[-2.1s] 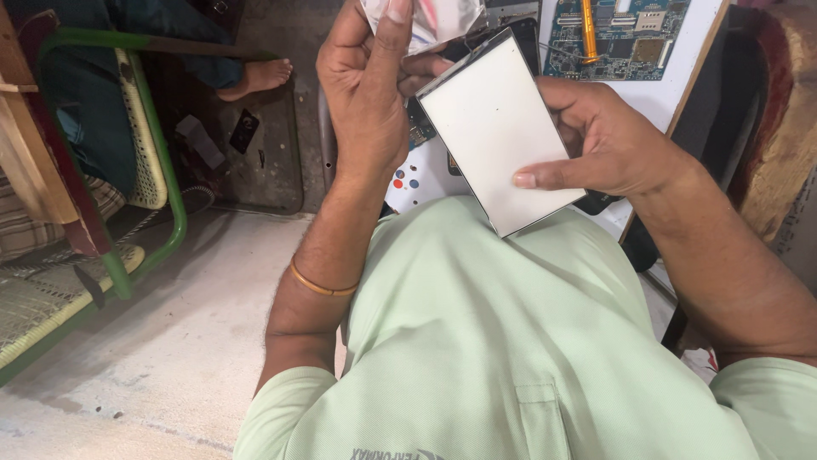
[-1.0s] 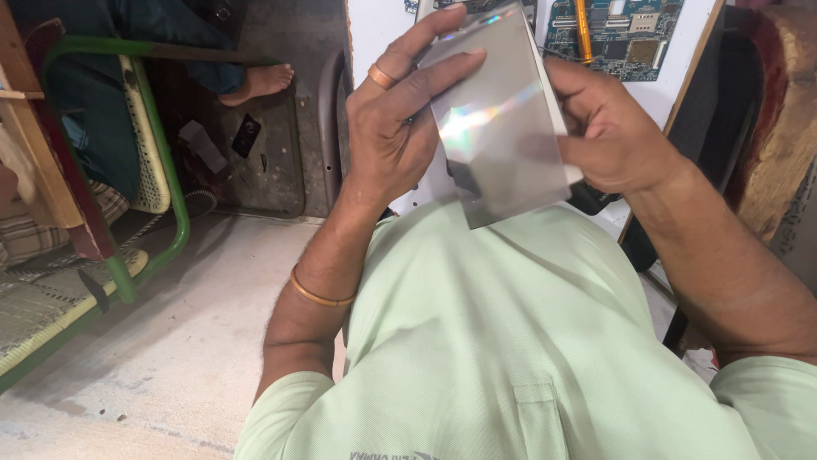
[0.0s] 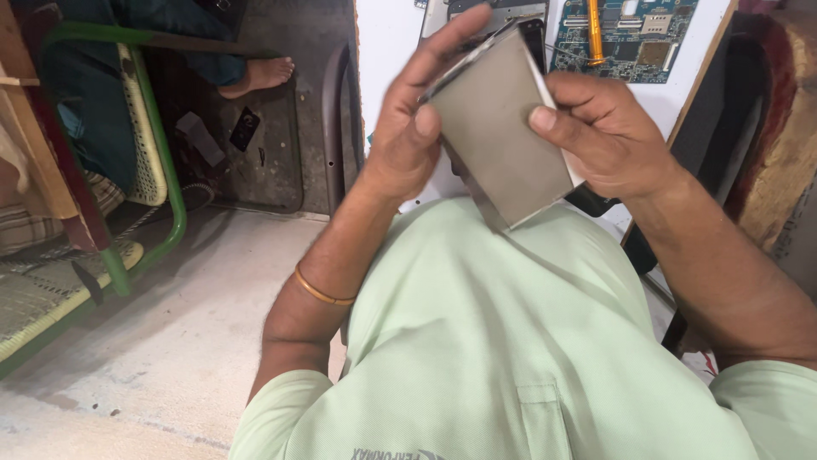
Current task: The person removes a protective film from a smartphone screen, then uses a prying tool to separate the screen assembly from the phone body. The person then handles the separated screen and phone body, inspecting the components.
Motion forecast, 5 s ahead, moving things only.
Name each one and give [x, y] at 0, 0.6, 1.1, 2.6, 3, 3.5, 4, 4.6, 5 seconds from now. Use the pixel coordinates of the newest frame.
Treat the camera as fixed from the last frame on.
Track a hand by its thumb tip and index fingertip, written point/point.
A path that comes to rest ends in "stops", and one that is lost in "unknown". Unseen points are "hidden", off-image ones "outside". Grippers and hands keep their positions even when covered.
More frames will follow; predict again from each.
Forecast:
layered phone display backlight sheets: [500, 128] [443, 86] [450, 94] [456, 80] [459, 77] [485, 107] [506, 111] [513, 112] [520, 125]
left hand: [435, 111]/[476, 25] [363, 122]/[396, 1] [370, 173]/outside [392, 55]/[403, 4] [400, 45]/[386, 8] [484, 162]/[453, 36] [503, 205]/[473, 65] [510, 212]/[486, 69] [507, 204]/[492, 85]
right hand: [538, 117]/[511, 119] [471, 195]/[504, 54] [483, 186]/[521, 60] [491, 175]/[544, 41] [554, 99]/[553, 59] [570, 84]/[562, 53] [546, 179]/[553, 21] [580, 172]/[574, 13] [582, 180]/[564, 30]

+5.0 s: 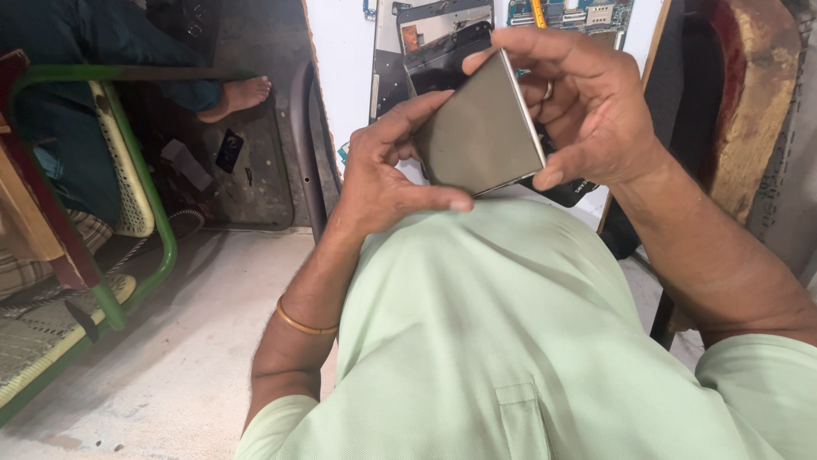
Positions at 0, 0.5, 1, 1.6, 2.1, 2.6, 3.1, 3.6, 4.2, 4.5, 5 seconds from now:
layered phone display backlight sheets: [479, 128] [490, 130] [497, 133] [494, 139] [494, 141] [474, 132] [442, 121] [387, 126] [332, 101] [354, 95] [391, 99]
left hand: [477, 206]/[453, 88] [488, 212]/[459, 83] [481, 215]/[455, 90] [485, 209]/[463, 97] [484, 214]/[459, 98] [495, 209]/[451, 84] [380, 156]/[425, 75] [300, 122]/[381, 47] [178, 108]/[289, 22] [216, 75]/[280, 3] [241, 38]/[318, 28]
right hand: [539, 180]/[508, 32] [540, 187]/[518, 43] [557, 191]/[522, 46] [550, 194]/[518, 51] [550, 190]/[511, 53] [516, 194]/[516, 48] [524, 174]/[523, 21] [540, 185]/[523, 124] [488, 158]/[476, 91] [482, 172]/[469, 85] [488, 169]/[472, 89]

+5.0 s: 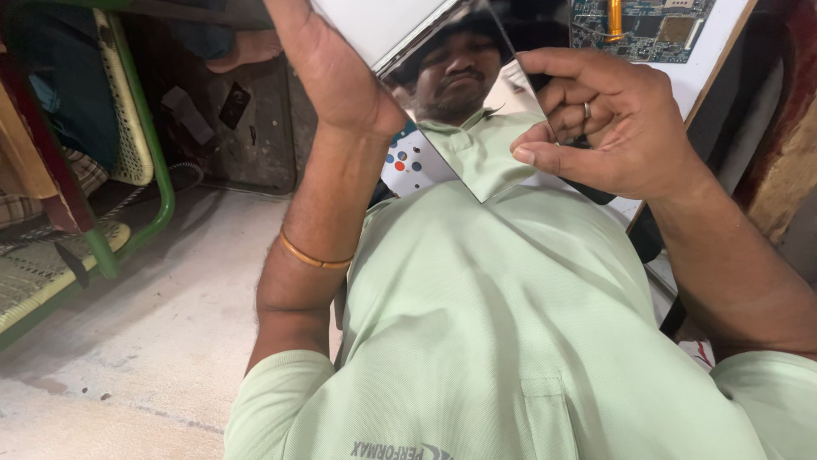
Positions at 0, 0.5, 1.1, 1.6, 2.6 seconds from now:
layered phone display backlight sheets: [434, 61] [516, 45] [542, 3] [707, 12] [670, 49]
left hand: outside outside outside [638, 116]/outside [590, 146]/outside
right hand: [527, 149]/[524, 59] [549, 124]/[551, 66] [591, 79]/[607, 10] [673, 125]/outside [609, 152]/outside

